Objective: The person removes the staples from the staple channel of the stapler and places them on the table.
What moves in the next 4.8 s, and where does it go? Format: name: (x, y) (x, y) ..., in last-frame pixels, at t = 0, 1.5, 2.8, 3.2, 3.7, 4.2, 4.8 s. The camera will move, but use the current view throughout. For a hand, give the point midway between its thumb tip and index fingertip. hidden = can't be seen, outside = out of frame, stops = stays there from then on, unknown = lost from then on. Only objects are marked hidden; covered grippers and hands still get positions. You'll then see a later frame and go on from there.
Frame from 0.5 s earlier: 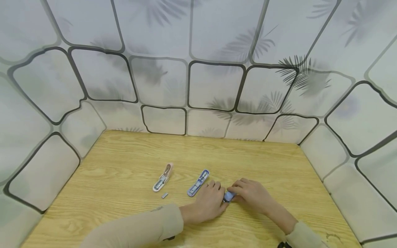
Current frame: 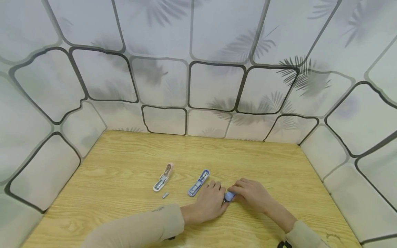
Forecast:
blue stapler: (229, 197) (231, 194) (234, 190) stops
right hand: (230, 194) (236, 189) (241, 182) stops

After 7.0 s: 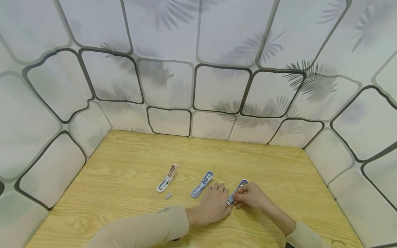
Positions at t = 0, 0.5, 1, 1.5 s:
small silver staple strip: hidden (239, 197) (253, 201) (251, 206)
right hand: (233, 198) (240, 195) (254, 199) (253, 203)

